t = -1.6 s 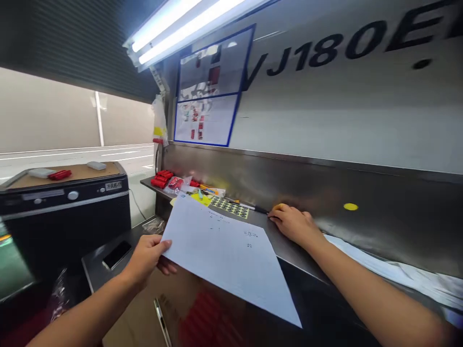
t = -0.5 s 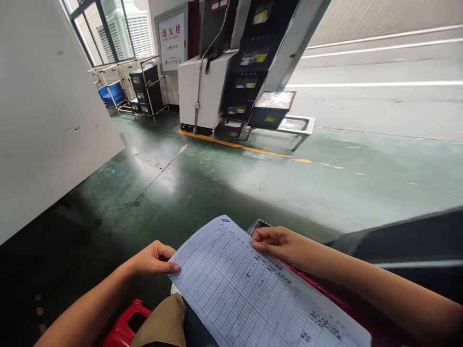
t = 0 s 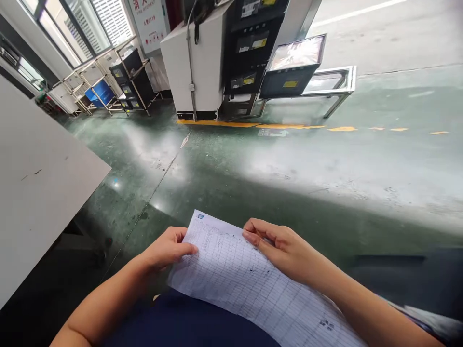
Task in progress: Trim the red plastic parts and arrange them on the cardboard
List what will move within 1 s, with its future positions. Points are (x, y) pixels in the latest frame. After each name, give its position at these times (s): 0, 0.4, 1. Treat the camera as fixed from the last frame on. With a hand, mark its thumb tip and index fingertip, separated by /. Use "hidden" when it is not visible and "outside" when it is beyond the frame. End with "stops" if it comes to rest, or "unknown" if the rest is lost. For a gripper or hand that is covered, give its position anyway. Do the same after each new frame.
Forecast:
white paper form with printed grid: (253, 287) (306, 141) outside
left hand: (202, 254)/(205, 249) (262, 133)/(265, 138) (455, 13)/(449, 23)
right hand: (240, 232)/(251, 247) (319, 117)/(321, 137) outside

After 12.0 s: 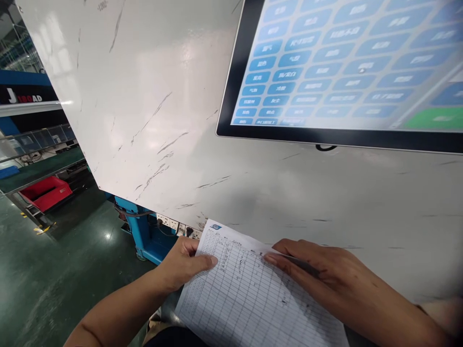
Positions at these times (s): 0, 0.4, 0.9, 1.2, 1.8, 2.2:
white paper form with printed grid: (257, 299) (266, 313) (279, 319) stops
left hand: (221, 260)/(221, 268) (229, 268)/(229, 265) (238, 279)/(236, 257) (242, 276)/(235, 258) (242, 280)/(235, 259) (240, 281)/(235, 259)
right hand: (265, 251)/(278, 272) (265, 255)/(274, 274) (261, 257)/(269, 274) (261, 256)/(268, 273) (259, 256)/(266, 272) (259, 258)/(268, 276)

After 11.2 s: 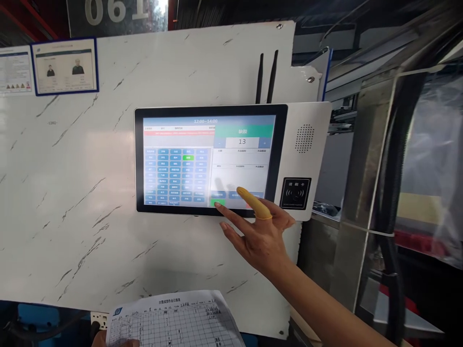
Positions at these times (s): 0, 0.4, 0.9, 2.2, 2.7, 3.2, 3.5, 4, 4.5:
white paper form with printed grid: hidden hidden (173, 332) outside outside outside outside outside outside
right hand: (221, 216)/(215, 204) (201, 196)/(201, 178) (222, 214)/(226, 193) (178, 312)/(177, 285) (179, 313)/(179, 290) (178, 334)/(164, 326) outside/(159, 341) outside outside

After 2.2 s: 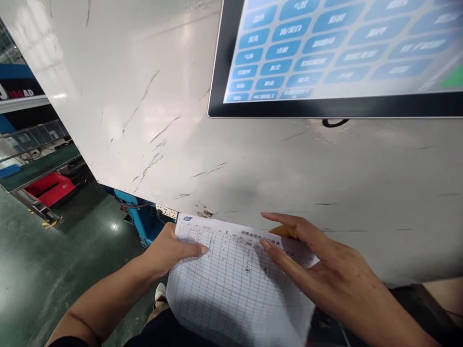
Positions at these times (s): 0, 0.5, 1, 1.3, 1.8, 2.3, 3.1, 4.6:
white paper form with printed grid: (239, 284) (229, 279) (243, 287) (241, 284) (244, 288) (244, 285) (243, 291) (239, 294)
right hand: (263, 241)/(261, 215) (267, 244)/(263, 221) (261, 260)/(241, 246) (258, 269)/(232, 255) (259, 277)/(232, 266) (263, 282)/(241, 270) (265, 282)/(241, 267) (260, 287)/(238, 271)

